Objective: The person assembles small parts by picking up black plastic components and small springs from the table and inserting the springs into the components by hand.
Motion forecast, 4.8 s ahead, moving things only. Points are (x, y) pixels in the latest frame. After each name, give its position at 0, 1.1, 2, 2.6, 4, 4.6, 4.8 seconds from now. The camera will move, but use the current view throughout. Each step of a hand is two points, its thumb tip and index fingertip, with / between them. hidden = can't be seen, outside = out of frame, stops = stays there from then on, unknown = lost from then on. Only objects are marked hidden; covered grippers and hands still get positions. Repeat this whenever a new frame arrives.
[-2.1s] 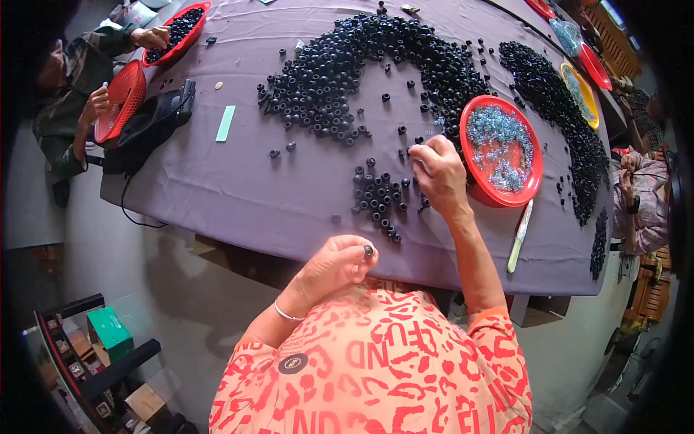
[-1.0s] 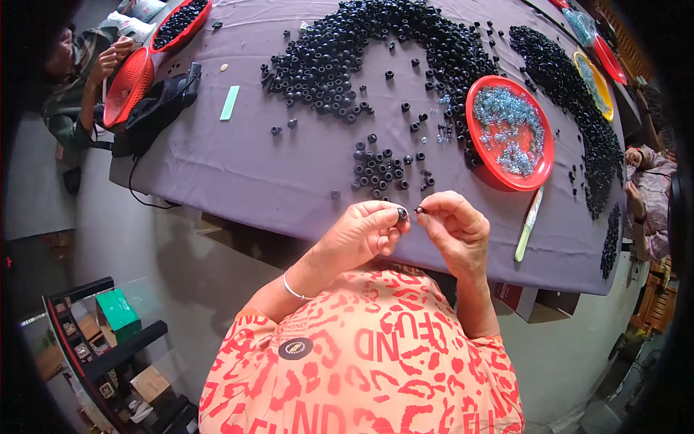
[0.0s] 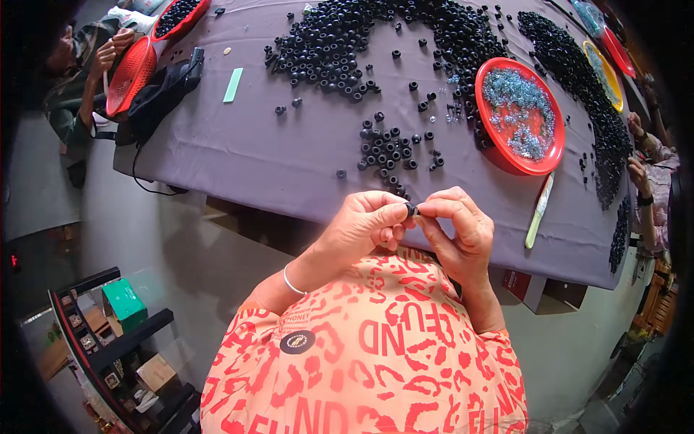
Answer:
black round plastic housing: (409, 209) (396, 273) (287, 119) hidden (284, 128) stops
black round plastic housing: hidden hidden hidden hidden (376, 193) (387, 181) (390, 177)
left hand: (399, 204)/(408, 211) (394, 269)/(393, 273) (293, 116)/(289, 111) (322, 126)/(320, 117) (365, 194)/(371, 186) unknown
right hand: (420, 216)/(426, 208) (400, 283)/(401, 268) (452, 173)/(452, 171) (446, 140)/(446, 136) (469, 155)/(469, 145) (435, 147)/(439, 143) (448, 141)/(449, 138)

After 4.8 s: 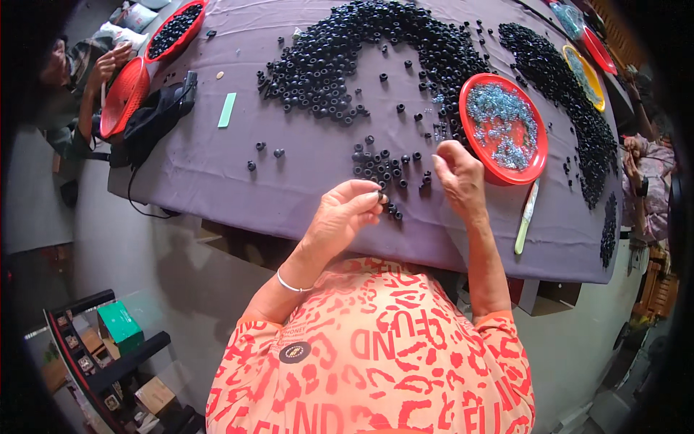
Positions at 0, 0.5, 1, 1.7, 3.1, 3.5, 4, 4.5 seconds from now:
black round plastic housing: (382, 196) (398, 215) (395, 262) (366, 246) (393, 223) (405, 236) (407, 244) (397, 252)
small black plastic plunger: hidden hidden hidden hidden (419, 213) (412, 238) (410, 245) hidden
small metal spring: (435, 155) (402, 213) hidden hidden hidden hidden hidden hidden
left hand: (370, 194)/(375, 187) (389, 214)/(393, 197) (392, 262)/(396, 236) (360, 246)/(366, 247) (382, 218)/(389, 223) (396, 234)/(403, 238) (398, 240)/(402, 246) (393, 245)/(393, 254)
right hand: (435, 158)/(436, 155) (410, 219)/(409, 211) (396, 272)/(398, 260) (427, 152)/(428, 147) (422, 222)/(422, 211) (414, 244)/(421, 235) (407, 254)/(416, 243) (401, 264)/(403, 248)

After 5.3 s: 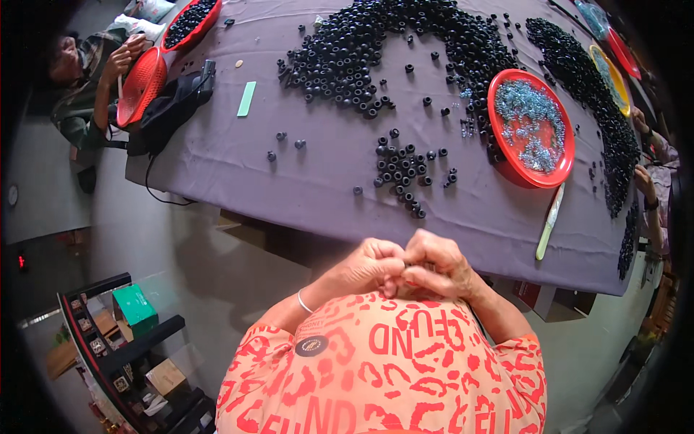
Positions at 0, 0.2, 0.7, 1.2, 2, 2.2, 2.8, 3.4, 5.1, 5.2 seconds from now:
black round plastic housing: hidden hidden hidden hidden hidden hidden (393, 142) (396, 190) (383, 227) (384, 226)
small metal spring: hidden hidden hidden (447, 174) (459, 167) (459, 165) (456, 158) (445, 174) hidden hidden
left hand: (406, 266)/(403, 271) (347, 199)/(344, 202) (308, 151)/(298, 144) (389, 160)/(389, 145) (376, 114)/(375, 104) (376, 101)/(376, 92) (384, 144)/(388, 132) (386, 191)/(393, 176) (379, 231)/(383, 233) (379, 228)/(382, 231)
right hand: (407, 275)/(406, 263) (427, 190)/(428, 180) (425, 166)/(423, 157) (449, 179)/(452, 170) (461, 170)/(466, 166) (460, 168)/(465, 163) (458, 166)/(461, 155) (446, 183)/(449, 173) (464, 147)/(470, 136) (461, 145)/(466, 135)

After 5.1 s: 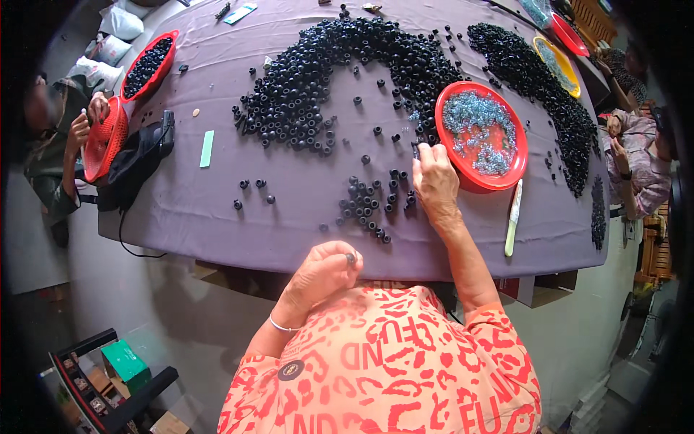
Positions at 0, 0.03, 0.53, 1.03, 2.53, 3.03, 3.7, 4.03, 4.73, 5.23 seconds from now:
black round plastic housing: (351, 257) (352, 256) (351, 252) (351, 249) (371, 244) (380, 260) (380, 268) (380, 300) (366, 283) (356, 272)
small black plastic plunger: hidden hidden hidden hidden (404, 207) (387, 258) (385, 268) hidden hidden hidden
left hand: (348, 261)/(352, 263) (347, 259)/(351, 261) (345, 250)/(351, 253) (343, 246)/(350, 248) (359, 237)/(368, 239) (369, 255)/(379, 254) (372, 267)/(375, 267) (378, 298)/(379, 299) (362, 313)/(361, 310) (349, 270)/(351, 271)
right hand: (417, 165)/(421, 154) (414, 164)/(417, 154) (416, 146)/(415, 138) (406, 134)/(403, 133) (406, 214)/(405, 204) (394, 262)/(397, 256) (387, 276)/(389, 265) (387, 310)/(381, 292) (370, 321)/(381, 308) (365, 276)/(367, 265)

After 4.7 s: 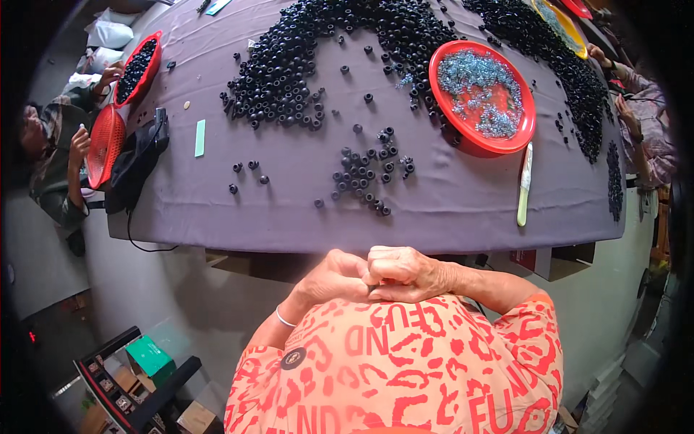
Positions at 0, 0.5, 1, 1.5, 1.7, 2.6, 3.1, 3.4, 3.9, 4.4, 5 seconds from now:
black round plastic housing: (364, 260) (354, 249) (286, 217) (232, 190) stops
black round plastic housing: hidden hidden hidden hidden hidden (376, 208) (381, 208) (385, 215) (387, 261) (382, 279) (367, 226)
small metal spring: hidden hidden hidden hidden (424, 149) (418, 180) (393, 212) (389, 221) hidden hidden hidden
left hand: (365, 291)/(364, 288) (349, 246)/(351, 248) (257, 171)/(243, 166) (347, 200)/(342, 195) (361, 193)/(358, 188) (363, 209)/(369, 198) (368, 208)/(373, 200) (373, 214)/(379, 207) (384, 261)/(387, 254) (379, 279)/(377, 282) (360, 224)/(366, 220)
right hand: (371, 300)/(383, 286) (363, 252)/(365, 240) (409, 165)/(420, 162) (402, 156)/(403, 147) (426, 154)/(429, 148) (422, 185)/(425, 181) (399, 217)/(403, 211) (396, 224)/(398, 219) (391, 271)/(393, 261) (381, 289)/(388, 274) (424, 179)/(427, 171)

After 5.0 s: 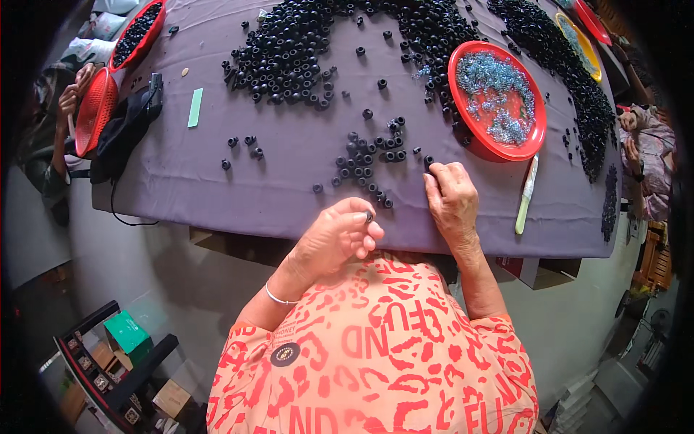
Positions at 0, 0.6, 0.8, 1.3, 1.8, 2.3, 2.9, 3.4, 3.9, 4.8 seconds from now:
black round plastic housing: (369, 217) (386, 225) (389, 227) (392, 226) (395, 227) (391, 226) (396, 227) (396, 230) (397, 274) hidden
small black plastic plunger: (427, 173) (424, 214) (426, 224) (427, 221) (422, 226) (415, 231) (403, 234) (401, 234) hidden hidden
left hand: (361, 214)/(368, 211) (378, 221)/(386, 218) (380, 222)/(388, 220) (381, 220)/(388, 222) (384, 222)/(392, 225) (380, 222)/(388, 222) (384, 224)/(394, 225) (383, 224)/(391, 233) (394, 271)/(391, 275) (254, 148)/(239, 138)
right hand: (430, 175)/(435, 167) (432, 215)/(428, 202) (432, 225)/(428, 209) (427, 225)/(433, 210) (422, 233)/(427, 216) (418, 233)/(414, 221) (405, 241)/(410, 231) (404, 242)/(405, 233) (403, 288)/(392, 267) (425, 161)/(429, 150)

